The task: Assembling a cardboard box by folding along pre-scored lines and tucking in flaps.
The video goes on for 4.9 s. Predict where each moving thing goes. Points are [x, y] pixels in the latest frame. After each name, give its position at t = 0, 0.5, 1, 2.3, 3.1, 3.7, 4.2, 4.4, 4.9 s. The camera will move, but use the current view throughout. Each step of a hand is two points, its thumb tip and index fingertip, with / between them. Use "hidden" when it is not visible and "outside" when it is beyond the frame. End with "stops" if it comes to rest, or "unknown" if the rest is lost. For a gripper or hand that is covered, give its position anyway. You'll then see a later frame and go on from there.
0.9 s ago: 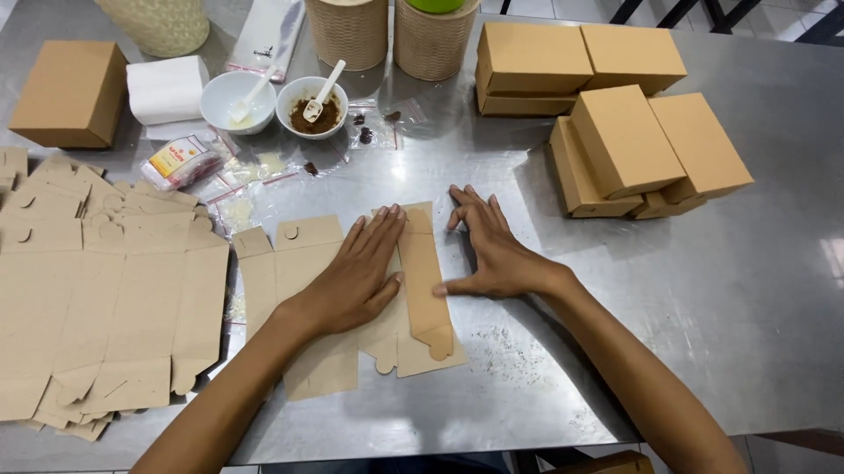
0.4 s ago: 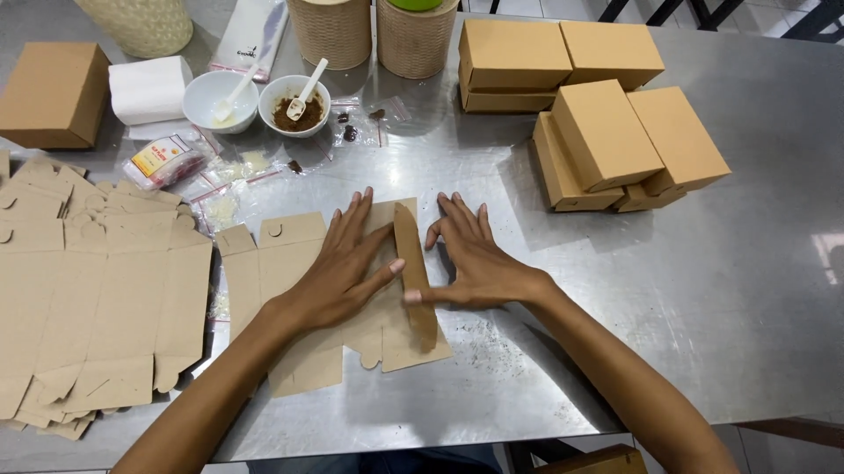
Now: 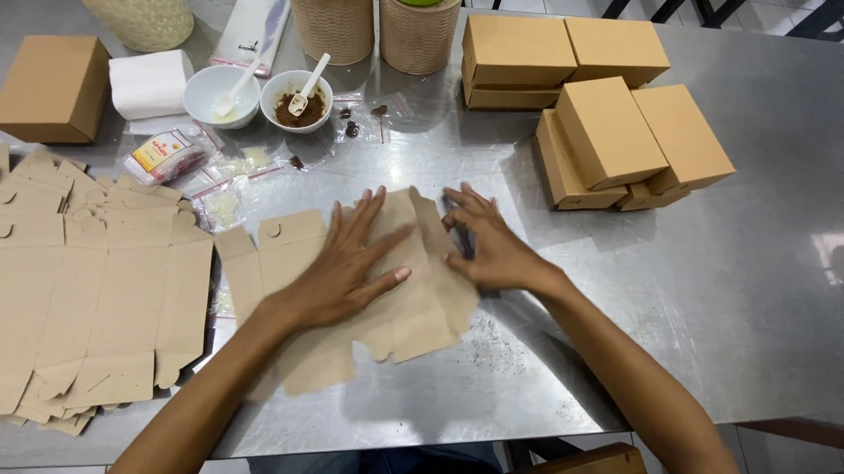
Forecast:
flat die-cut cardboard box blank: [346, 290] [378, 204] [372, 210] [354, 266] stops
left hand: [410, 277]/[419, 231] [296, 215]/[285, 187] [212, 181]/[256, 187] [416, 293]/[428, 241] stops
right hand: [444, 265]/[446, 239] [508, 178]/[518, 171] [502, 208]/[493, 229] [425, 284]/[419, 194] [442, 252]/[448, 173] [448, 233]/[459, 167] [437, 286]/[450, 171] [439, 304]/[449, 175] [442, 285]/[454, 170]

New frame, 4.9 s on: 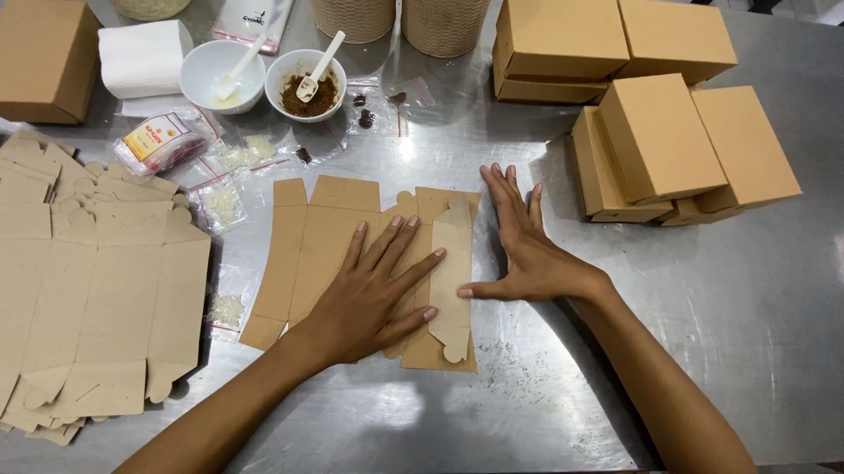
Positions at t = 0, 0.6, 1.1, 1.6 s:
right hand: [458, 301]/[479, 173] [469, 242]/[478, 170] [466, 248]/[484, 169] [453, 316]/[469, 177]

